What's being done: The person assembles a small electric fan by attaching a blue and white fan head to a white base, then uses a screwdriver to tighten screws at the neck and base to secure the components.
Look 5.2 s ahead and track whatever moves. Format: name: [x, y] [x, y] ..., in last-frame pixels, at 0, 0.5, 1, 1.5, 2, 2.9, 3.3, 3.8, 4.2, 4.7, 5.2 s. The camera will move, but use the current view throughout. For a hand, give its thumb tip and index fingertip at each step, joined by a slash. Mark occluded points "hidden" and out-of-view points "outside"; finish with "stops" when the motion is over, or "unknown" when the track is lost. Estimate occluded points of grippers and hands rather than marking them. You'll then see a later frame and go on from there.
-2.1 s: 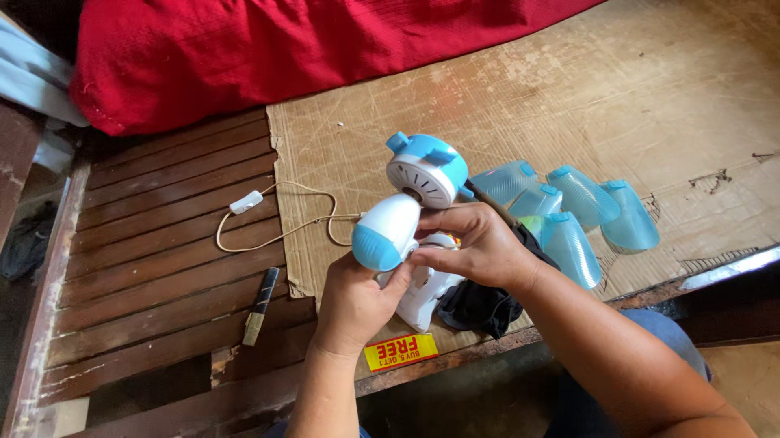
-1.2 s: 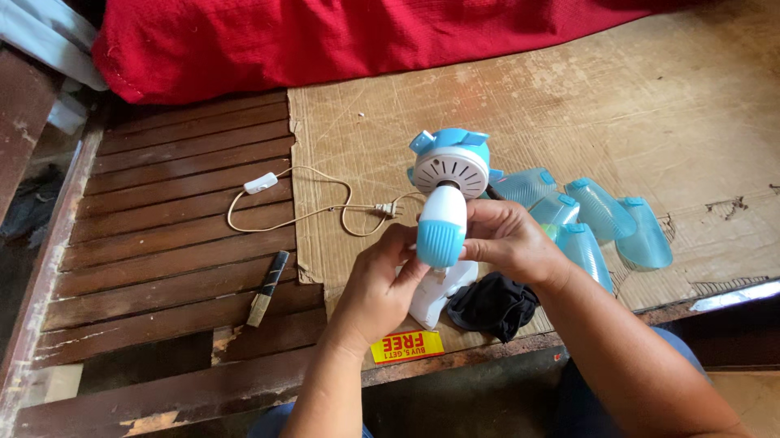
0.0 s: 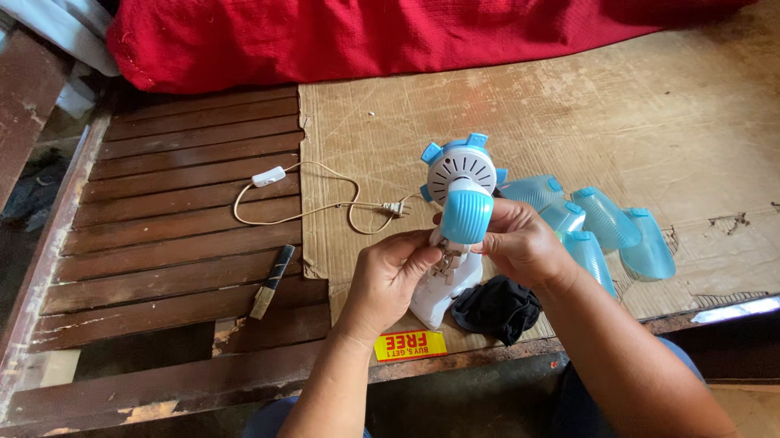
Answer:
blue and white electric fan: [459, 214] [460, 215] [463, 211] [462, 207] [471, 212] [473, 219] [475, 225] [479, 219] [477, 217] [477, 222] [484, 222]
left hand: [440, 252]/[441, 239] [449, 253]/[444, 236] [466, 265]/[444, 236] [460, 259]/[442, 237] [462, 268]/[445, 244] [461, 265]/[439, 246] [332, 208]/[331, 201] [341, 204]/[342, 202] [348, 217]/[343, 223] [396, 256]/[399, 247] [359, 257]/[366, 260]
right hand: [470, 244]/[450, 224] [468, 243]/[450, 223] [472, 245]/[455, 220] [472, 241]/[453, 210] [477, 250]/[445, 225] [475, 263]/[445, 238] [479, 261]/[458, 247] [485, 254]/[462, 238] [482, 254]/[465, 231] [479, 261]/[457, 237] [493, 261]/[468, 236]

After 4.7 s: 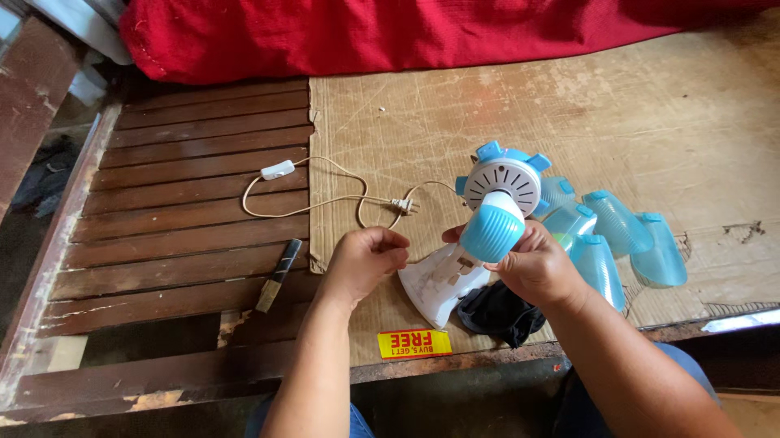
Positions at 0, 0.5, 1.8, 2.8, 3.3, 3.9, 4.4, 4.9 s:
blue and white electric fan: [491, 223] [498, 223] [504, 218] [498, 214] stops
left hand: [406, 254]/[408, 245] [367, 254]/[374, 257] [440, 284]/[457, 252] [460, 293]/[461, 229] [460, 275]/[458, 245] [461, 270]/[457, 233] [466, 274]/[446, 238] [457, 267]/[449, 238]

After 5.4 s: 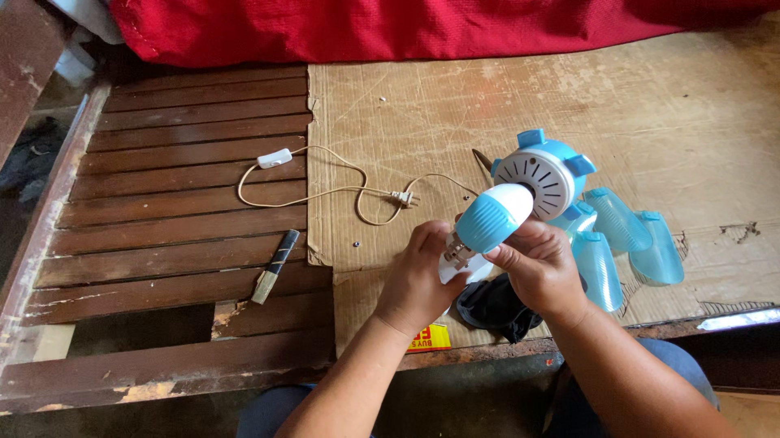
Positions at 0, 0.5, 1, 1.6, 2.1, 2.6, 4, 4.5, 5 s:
blue and white electric fan: [505, 209] [503, 211] [500, 215] [500, 216] [502, 209] [508, 204] [519, 198] stops
left hand: [461, 271]/[451, 229] [461, 266]/[451, 234] [459, 266]/[453, 231] [463, 262]/[462, 234] [470, 259]/[463, 233] [463, 260]/[462, 223] [474, 260]/[456, 235] [471, 257]/[457, 237] [465, 263]/[454, 232]
right hand: [489, 250]/[482, 228] [485, 252]/[477, 230] [476, 257]/[471, 236] [477, 256]/[471, 231] [484, 248]/[479, 225] [484, 244]/[482, 218] [503, 238]/[493, 211] [501, 238]/[491, 212] [495, 240]/[487, 215]

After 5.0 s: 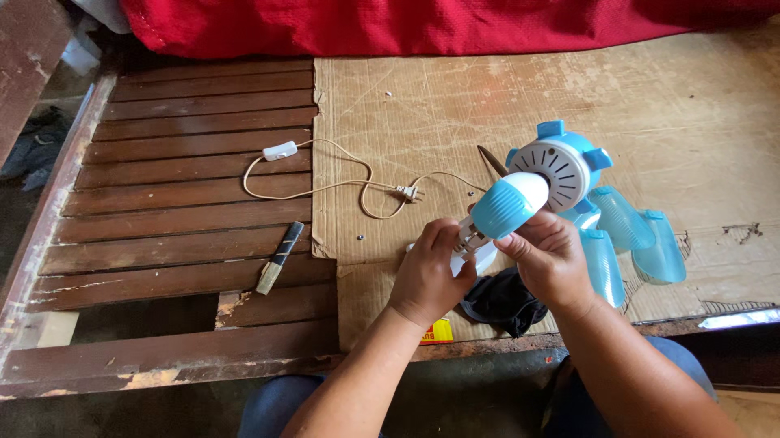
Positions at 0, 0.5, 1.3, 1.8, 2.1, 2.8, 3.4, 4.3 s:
left hand: [469, 261]/[459, 230] [465, 255]/[459, 229] [472, 260]/[459, 224] [483, 255]/[462, 217] [481, 240]/[468, 215] [478, 241]/[482, 219] [493, 239]/[487, 197] [485, 251]/[472, 210]
right hand: [500, 239]/[492, 214] [497, 245]/[482, 219] [518, 233]/[501, 213] [520, 238]/[502, 214] [515, 232]/[497, 203] [516, 226]/[499, 199] [512, 229]/[501, 206] [514, 217]/[499, 197]

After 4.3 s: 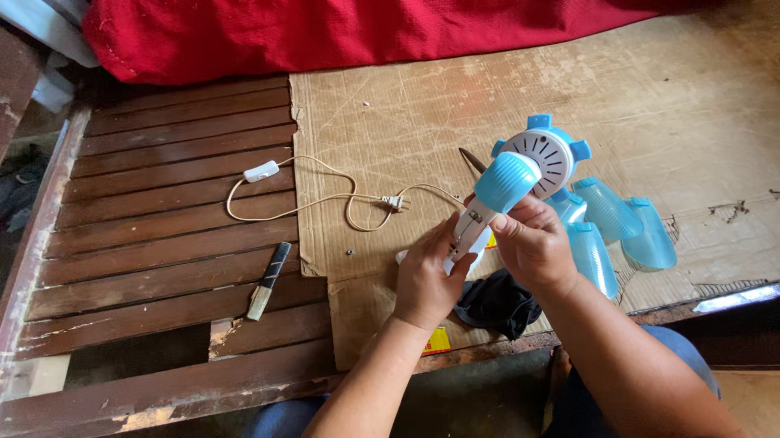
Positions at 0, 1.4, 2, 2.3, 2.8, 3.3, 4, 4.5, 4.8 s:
left hand: [474, 254]/[456, 214] [465, 259]/[451, 237] [466, 260]/[449, 239] [468, 270]/[450, 234] [462, 261]/[445, 235] [467, 261]/[452, 240] [468, 260]/[454, 237] stops
right hand: [497, 218]/[481, 199] [495, 223]/[480, 200] [506, 221]/[490, 199] [510, 211]/[496, 192] [504, 214]/[491, 192] stops

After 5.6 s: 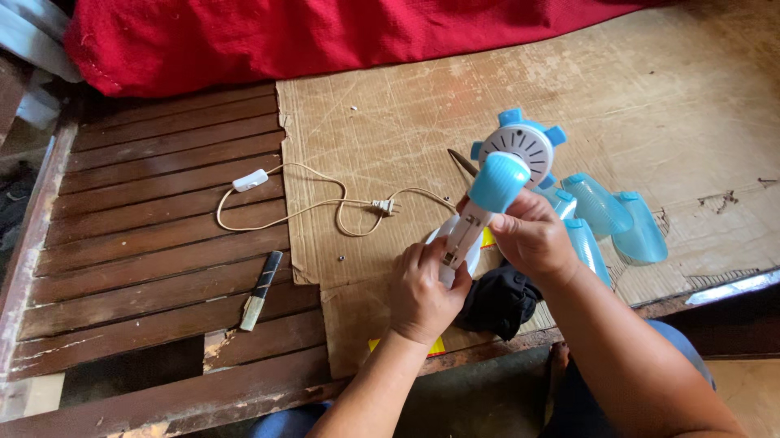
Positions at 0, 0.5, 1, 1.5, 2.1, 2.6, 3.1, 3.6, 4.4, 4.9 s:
blue and white electric fan: [496, 189] [502, 195] [504, 196] [500, 200] [501, 207] [511, 230] [515, 235] [527, 235] [517, 210] [513, 209]
small metal screw: hidden hidden hidden hidden [440, 174] [464, 213] [464, 224] [470, 240] [472, 229] hidden
left hand: [459, 266]/[444, 240] [435, 248]/[426, 220] [458, 192]/[451, 188] [442, 192]/[443, 196] [436, 178]/[438, 173] [458, 222]/[462, 210] [451, 225]/[462, 222] [462, 246]/[465, 234] [463, 240]/[465, 228] [471, 238]/[471, 225]
right hand: [496, 219]/[477, 200] [503, 225]/[485, 203] [499, 230]/[484, 202] [501, 228]/[479, 218] [502, 236]/[476, 217] [515, 265]/[490, 243] [516, 273]/[491, 241] [541, 230]/[499, 212] [513, 242]/[480, 214] [502, 252]/[478, 224]

